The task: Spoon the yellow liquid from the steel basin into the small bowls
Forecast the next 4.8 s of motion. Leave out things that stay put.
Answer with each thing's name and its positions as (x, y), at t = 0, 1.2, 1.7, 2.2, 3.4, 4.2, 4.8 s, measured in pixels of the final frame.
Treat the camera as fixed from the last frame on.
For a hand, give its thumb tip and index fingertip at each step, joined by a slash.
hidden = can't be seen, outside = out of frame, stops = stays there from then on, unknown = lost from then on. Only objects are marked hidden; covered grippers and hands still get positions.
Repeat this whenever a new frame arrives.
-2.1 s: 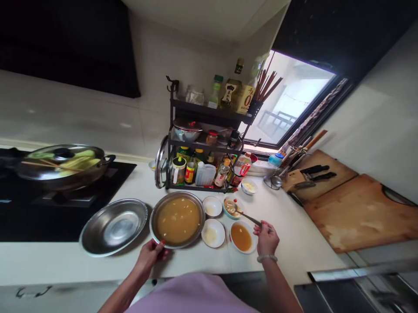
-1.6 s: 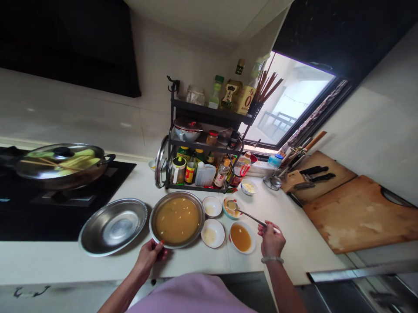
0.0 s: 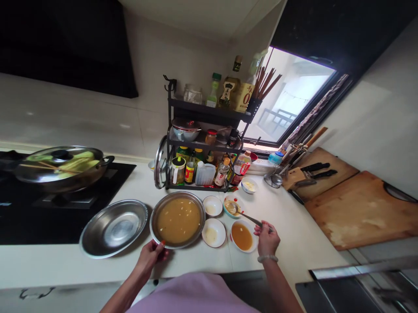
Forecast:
small steel ladle: (247, 217) (219, 211) (235, 208) (245, 217) (219, 212) (247, 215) (250, 217)
right hand: (263, 220)/(262, 222) (240, 216)/(237, 215) (253, 220)/(249, 216) (260, 221)/(259, 221) (240, 220)/(237, 217) (257, 220)/(256, 219) (266, 220)/(266, 222)

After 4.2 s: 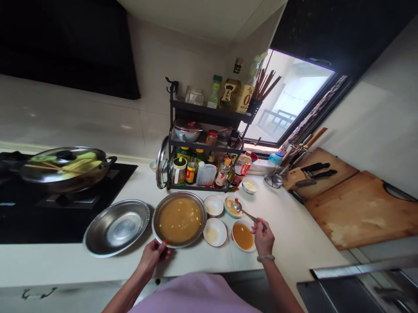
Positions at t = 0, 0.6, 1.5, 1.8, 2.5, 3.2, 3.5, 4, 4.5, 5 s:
small steel ladle: (248, 215) (250, 217) (220, 212) (214, 210) (247, 216) (251, 215) (231, 212) (224, 209) (245, 216) (250, 216)
right hand: (258, 220)/(257, 219) (267, 220)/(267, 222) (241, 218)/(237, 216) (233, 230)/(227, 225) (262, 219)/(262, 221) (268, 219)/(268, 220) (254, 217)/(252, 218) (241, 226)/(236, 221) (258, 219)/(257, 219) (267, 220)/(266, 222)

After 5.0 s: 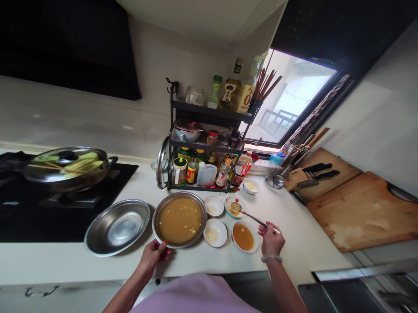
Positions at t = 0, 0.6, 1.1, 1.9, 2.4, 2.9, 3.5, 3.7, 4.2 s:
small steel ladle: (251, 217) (245, 212) (214, 215) (246, 214) (252, 217) (245, 213) (214, 215) (236, 207) (246, 217)
right hand: (268, 221)/(267, 223) (265, 218)/(264, 219) (232, 229)/(227, 224) (259, 220)/(257, 219) (268, 222)/(268, 223) (265, 218)/(264, 219) (230, 232)/(224, 227) (251, 220)/(247, 215) (261, 220)/(260, 222)

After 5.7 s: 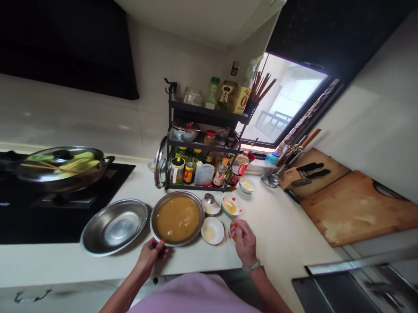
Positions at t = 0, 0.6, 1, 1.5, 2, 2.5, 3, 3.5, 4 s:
small steel ladle: (223, 210) (243, 215) (246, 213) (228, 209) (221, 208) (246, 214) (247, 214) (227, 210) (225, 207)
right hand: (238, 226)/(231, 221) (257, 217)/(255, 219) (262, 217)/(261, 218) (247, 213)/(245, 214) (235, 224)/(230, 219) (254, 220)/(254, 219) (263, 218)/(262, 219) (247, 215)/(245, 215) (240, 224)/(234, 218)

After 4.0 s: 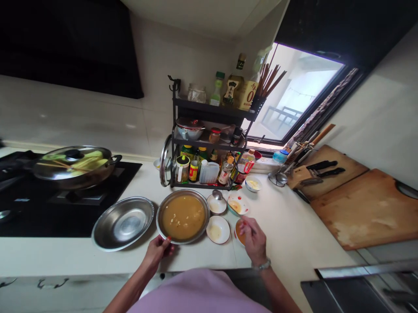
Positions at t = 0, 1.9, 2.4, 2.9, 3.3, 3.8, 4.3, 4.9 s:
small steel ladle: (231, 207) (209, 224) (252, 214) (256, 214) (259, 213) (256, 217) (260, 209) (229, 217)
left hand: (174, 236)/(169, 242) (169, 231)/(162, 239) (224, 192)/(224, 196) (233, 197)/(231, 193) (232, 198)/(232, 197) (233, 198)/(232, 198) (230, 192)/(229, 193) (163, 219)/(165, 215)
right hand: (246, 225)/(240, 218) (225, 238)/(217, 234) (262, 225)/(257, 219) (264, 225)/(258, 218) (268, 226)/(261, 219) (274, 221)/(270, 223) (279, 212)/(276, 215) (251, 220)/(246, 221)

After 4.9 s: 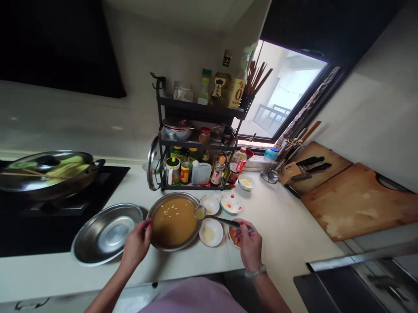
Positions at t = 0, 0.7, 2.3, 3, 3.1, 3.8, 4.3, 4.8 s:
small steel ladle: (220, 219) (235, 215) (264, 247) (211, 235) (209, 238) (257, 251) (260, 247) (256, 246)
left hand: (151, 226)/(154, 222) (148, 249)/(148, 256) (160, 248)/(156, 250) stops
right hand: (242, 221)/(238, 222) (244, 229)/(240, 222) (288, 255)/(280, 252) (227, 245)/(220, 238) (226, 256)/(217, 249) (274, 263)/(268, 256) (285, 255)/(280, 253) (279, 253)/(274, 251)

